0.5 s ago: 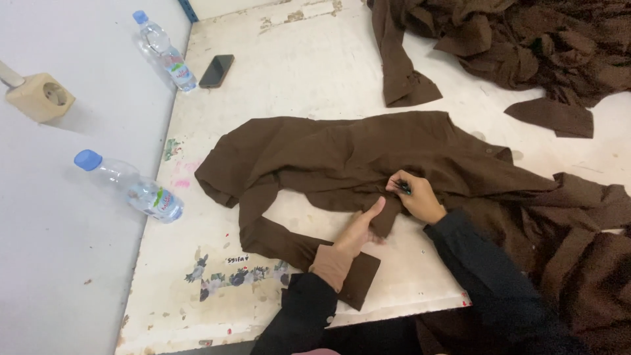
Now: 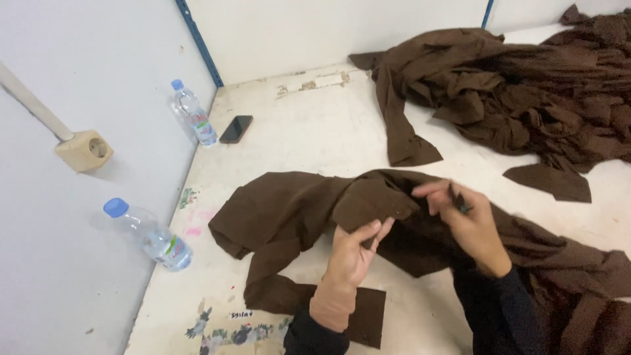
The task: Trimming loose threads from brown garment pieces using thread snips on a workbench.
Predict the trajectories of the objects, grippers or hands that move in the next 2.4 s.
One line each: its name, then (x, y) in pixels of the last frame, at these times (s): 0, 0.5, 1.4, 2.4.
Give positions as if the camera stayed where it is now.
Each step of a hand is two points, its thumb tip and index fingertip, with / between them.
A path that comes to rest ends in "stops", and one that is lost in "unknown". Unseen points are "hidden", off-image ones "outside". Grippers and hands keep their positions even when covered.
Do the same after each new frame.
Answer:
brown long-sleeved shirt: (385, 217) (372, 211) (378, 212) (376, 216)
black and teal thread snips: (458, 201) (416, 230) (417, 220) (410, 215)
left hand: (381, 224)/(367, 198) (377, 231)/(367, 198) (349, 222)/(362, 196) (370, 240)/(362, 215)
right hand: (434, 187)/(414, 186) (389, 211)/(388, 198) (397, 202)/(393, 199) (397, 220)/(405, 206)

